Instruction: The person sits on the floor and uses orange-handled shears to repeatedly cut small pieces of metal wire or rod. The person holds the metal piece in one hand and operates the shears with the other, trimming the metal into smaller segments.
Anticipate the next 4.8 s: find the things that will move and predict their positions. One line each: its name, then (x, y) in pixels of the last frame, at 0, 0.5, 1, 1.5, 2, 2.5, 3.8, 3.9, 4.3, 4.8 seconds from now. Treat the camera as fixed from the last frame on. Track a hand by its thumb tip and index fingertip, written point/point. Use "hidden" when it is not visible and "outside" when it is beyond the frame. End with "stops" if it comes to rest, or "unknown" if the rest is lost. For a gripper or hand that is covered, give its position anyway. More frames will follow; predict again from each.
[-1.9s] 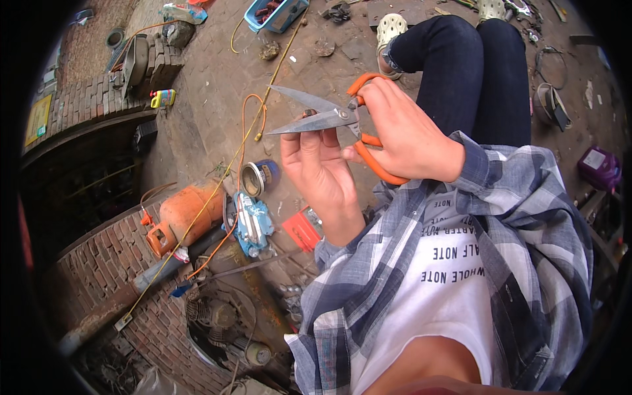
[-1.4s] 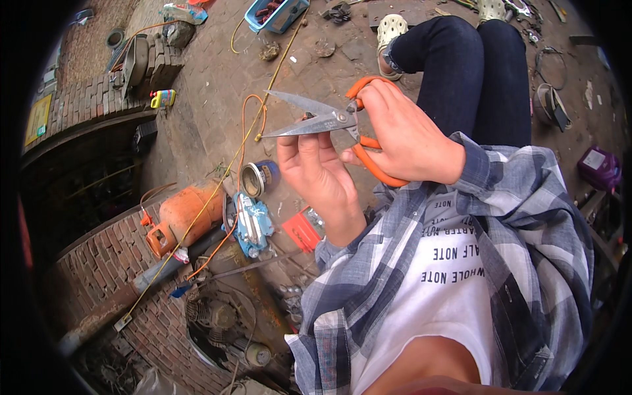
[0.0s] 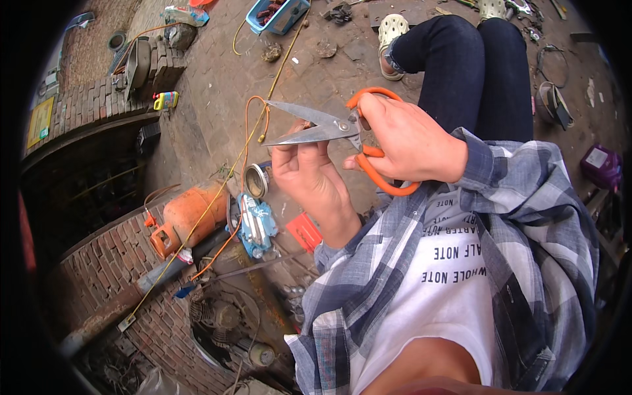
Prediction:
orange-handled shears: (345, 127) (344, 126) (344, 128) (344, 130) (346, 126) (343, 129) (337, 144) stops
small dark metal piece: (308, 124) (308, 123) (311, 122) (310, 125) (308, 128) (310, 125) (299, 139) (303, 133) stops
left hand: (303, 137)/(298, 128) (306, 134)/(300, 127) (315, 131)/(298, 129) (312, 134)/(299, 131) (311, 131)/(299, 128) (309, 133)/(299, 129) (302, 140)/(294, 140) stops
right hand: (353, 165)/(367, 113) (356, 150)/(369, 113) (350, 164)/(360, 117) (349, 162)/(367, 124) (349, 160)/(363, 123) (349, 166)/(360, 117) (340, 174)/(366, 155) (340, 172)/(363, 152) (342, 178)/(355, 132) (341, 176)/(361, 142)

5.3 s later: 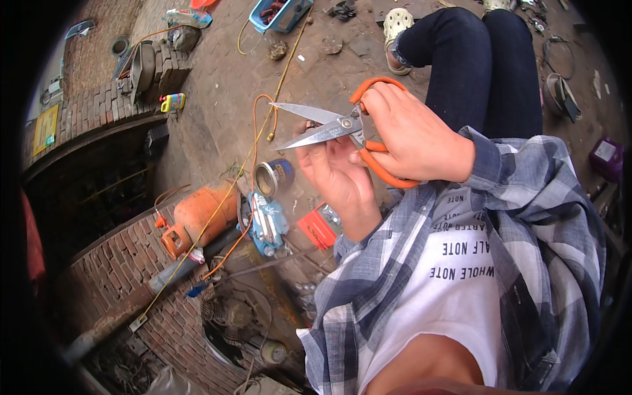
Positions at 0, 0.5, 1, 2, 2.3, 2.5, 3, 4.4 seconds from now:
orange-handled shears: (349, 124) (349, 123) (349, 122) (356, 106) (361, 108) (361, 109) (373, 53) (376, 108)
small dark metal piece: (310, 124) (315, 123) (318, 122) (318, 110) (325, 110) (331, 110) (345, 111) (337, 106)
left hand: (309, 137)/(301, 123) (312, 136)/(305, 121) (311, 135)/(311, 119) (322, 124)/(317, 111) (324, 126)/(320, 116) (328, 126)/(325, 117) (347, 118)/(341, 108) (340, 119)/(338, 110)
right hand: (360, 152)/(368, 108) (360, 150)/(371, 108) (360, 149)/(366, 106) (364, 132)/(364, 90) (367, 138)/(373, 97) (365, 136)/(369, 97) (349, 106)/(356, 86) (381, 147)/(384, 91)

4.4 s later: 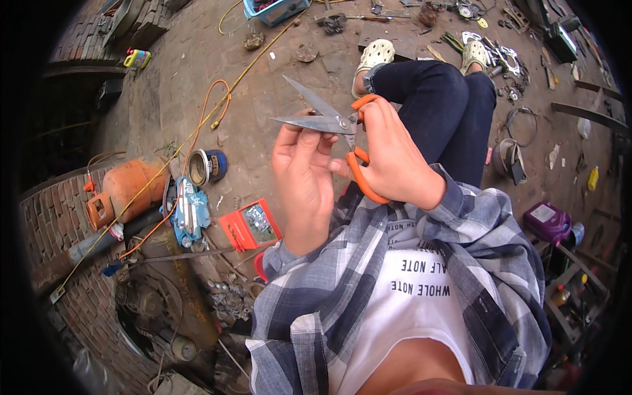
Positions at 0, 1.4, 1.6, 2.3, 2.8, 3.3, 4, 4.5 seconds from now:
orange-handled shears: (346, 125) (336, 129) (325, 132) (316, 150) (320, 146) (317, 146) stops
small dark metal piece: (311, 113) hidden hidden (295, 142) (291, 138) (291, 138) hidden hidden
left hand: (311, 126)/(310, 116) (304, 131)/(303, 123) (295, 132)/(297, 128) (290, 145)/(290, 140) stops
right hand: (338, 163)/(358, 112) (332, 155)/(350, 120) (325, 152)/(341, 124) (308, 164)/(321, 163) (317, 170)/(330, 136) (315, 171)/(330, 137) (320, 167)/(329, 132) (319, 163)/(332, 127)

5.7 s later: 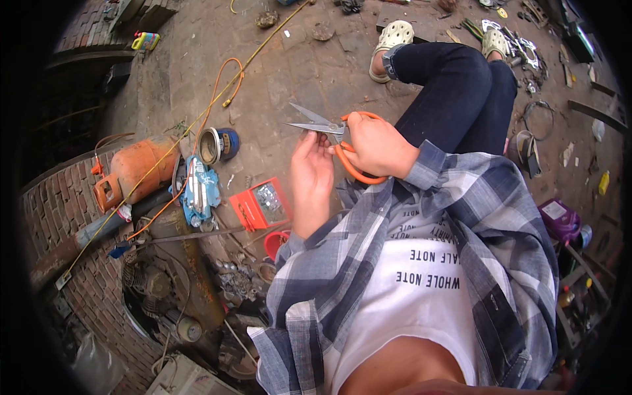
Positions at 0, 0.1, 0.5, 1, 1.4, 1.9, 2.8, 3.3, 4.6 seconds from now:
right hand: (340, 148)/(353, 122) (340, 148)/(355, 124) (339, 149)/(351, 115) (342, 150)/(354, 122) (343, 146)/(359, 132) (342, 151)/(356, 114) (335, 157)/(352, 120) (337, 156)/(354, 125) (333, 161)/(351, 127)

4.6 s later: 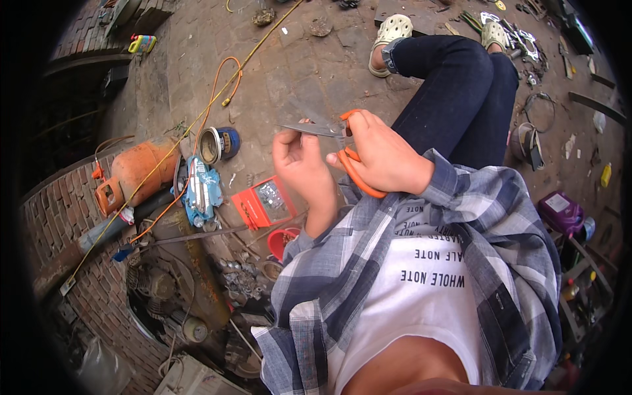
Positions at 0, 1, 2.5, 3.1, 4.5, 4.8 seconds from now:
orange-handled shears: (336, 132) (337, 130) (343, 130) (342, 130) (341, 130) (360, 111)
small dark metal piece: (307, 121) (306, 126) (310, 126) hidden hidden (321, 124)
left hand: (306, 128)/(302, 130) (309, 134)/(302, 132) (312, 135)/(306, 130) (311, 133)/(306, 127) (317, 133)/(314, 128) (317, 128)/(317, 124)
right hand: (333, 159)/(350, 123) (336, 149)/(353, 116) (344, 159)/(359, 115) (347, 154)/(361, 120) (351, 151)/(360, 124) (348, 133)/(364, 117)

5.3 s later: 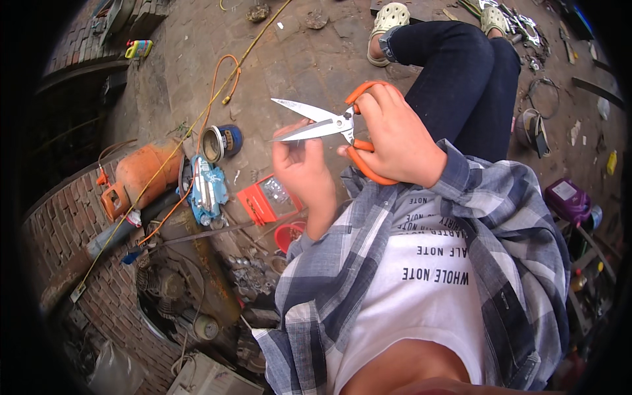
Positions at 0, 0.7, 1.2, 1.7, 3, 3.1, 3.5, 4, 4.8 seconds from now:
orange-handled shears: (342, 123) (341, 128) (346, 114) (342, 115) (335, 114) (334, 115) (332, 114) (342, 112) (337, 114)
small dark metal piece: (310, 122) (311, 123) (318, 117) (310, 113) hidden hidden hidden (302, 110) (300, 113)
left hand: (313, 132)/(302, 124) (311, 130)/(304, 125) (316, 122)/(313, 117) (309, 123)/(304, 115) (300, 125)/(300, 118) (300, 124)/(300, 118) (298, 125)/(298, 121) (301, 123)/(296, 114) (299, 125)/(295, 117)
right hand: (347, 148)/(358, 105) (340, 156)/(354, 113) (336, 143)/(352, 128) (342, 142)/(358, 99) (337, 146)/(354, 101) (337, 147)/(353, 102) (338, 142)/(354, 103) stops

